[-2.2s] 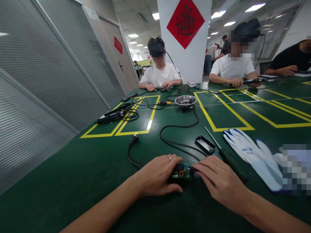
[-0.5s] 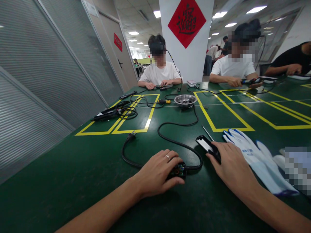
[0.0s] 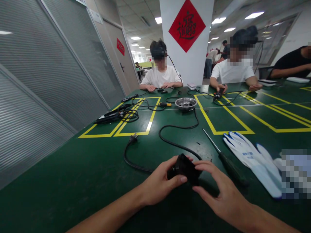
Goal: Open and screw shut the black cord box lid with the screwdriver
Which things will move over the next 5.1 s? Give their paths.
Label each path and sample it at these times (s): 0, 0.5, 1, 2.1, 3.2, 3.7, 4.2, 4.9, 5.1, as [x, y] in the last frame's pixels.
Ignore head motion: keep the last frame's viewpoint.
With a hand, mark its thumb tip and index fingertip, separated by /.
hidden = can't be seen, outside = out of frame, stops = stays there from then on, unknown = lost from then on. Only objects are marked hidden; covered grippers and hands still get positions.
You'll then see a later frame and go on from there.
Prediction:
black cord box with power cord: [175, 175] [178, 176] [179, 176] [179, 174] [180, 173] stops
black cord box lid: [187, 168] [179, 170] [180, 170] [180, 167] stops
long screwdriver with dark green handle: [222, 156] [222, 156] [217, 150] [247, 152] [243, 156] stops
left hand: [189, 179]/[191, 160] [180, 182]/[184, 162] [184, 185]/[187, 159] [183, 179]/[184, 162] [183, 175]/[185, 168] [184, 175]/[185, 167] [183, 175]/[182, 165] [183, 175]/[184, 164] [183, 175]/[187, 162]
right hand: [200, 186]/[197, 168] [209, 170]/[206, 155] [226, 157]/[214, 149] [243, 153]/[262, 146] [253, 153]/[255, 150] [253, 155]/[255, 150] [253, 156]/[255, 150] [253, 159]/[255, 151] [252, 159]/[254, 151]

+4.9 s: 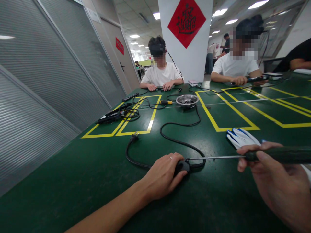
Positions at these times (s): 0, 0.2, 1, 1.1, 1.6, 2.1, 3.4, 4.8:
black cord box with power cord: [182, 170] [183, 170] [180, 173] [177, 171] [185, 168] stops
black cord box lid: [182, 165] [183, 166] [181, 166] [177, 165] [186, 161] stops
long screwdriver with dark green handle: [248, 156] [248, 157] [276, 158] [276, 158] [248, 155] [242, 158] [239, 160] [238, 159]
left hand: [185, 173]/[186, 162] [185, 173]/[189, 160] [184, 181]/[186, 160] [179, 179]/[182, 161] [176, 175]/[182, 157] [171, 168]/[180, 159] [173, 169]/[180, 161] [177, 168]/[180, 163]
right hand: [259, 156]/[261, 148] [258, 156]/[260, 148] [284, 149]/[296, 145] [284, 149]/[296, 145] [261, 154]/[260, 148] [252, 157]/[250, 151] [246, 160]/[243, 153] [249, 159]/[246, 152]

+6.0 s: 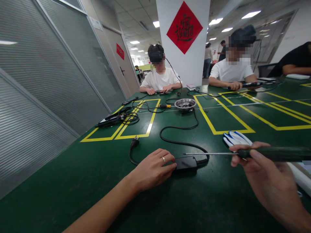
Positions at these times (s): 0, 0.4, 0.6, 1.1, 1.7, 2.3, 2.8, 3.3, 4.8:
black cord box with power cord: [184, 168] [185, 168] [185, 168] [182, 170] [183, 170] [183, 171] [182, 171] [179, 171] [178, 171]
black cord box lid: [185, 162] [185, 162] [185, 162] [183, 165] [184, 165] [184, 166] [183, 166] [179, 164] [179, 164]
long screwdriver with dark green handle: [243, 153] [245, 153] [246, 152] [253, 155] [244, 155] [242, 151] [241, 149] [245, 148] [221, 164]
left hand: [173, 169]/[178, 166] [174, 170]/[180, 167] [174, 172]/[181, 164] [177, 178]/[187, 165] [182, 177]/[190, 164] [182, 176]/[190, 164] [182, 174]/[187, 163] [177, 177]/[182, 160] [178, 180]/[181, 162]
right hand: [252, 153]/[252, 147] [253, 152]/[252, 146] [255, 151]/[255, 145] [260, 152]/[264, 146] [276, 150]/[253, 142] [273, 147]/[296, 126] [273, 149]/[299, 122] [268, 145]/[294, 126] [242, 173]/[271, 147]

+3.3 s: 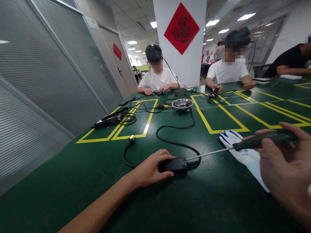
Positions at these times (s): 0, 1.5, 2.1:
long screwdriver with dark green handle: [239, 146] [215, 162] [214, 160]
right hand: [260, 143]/[284, 125] [235, 170]/[261, 144] [244, 173]/[266, 140]

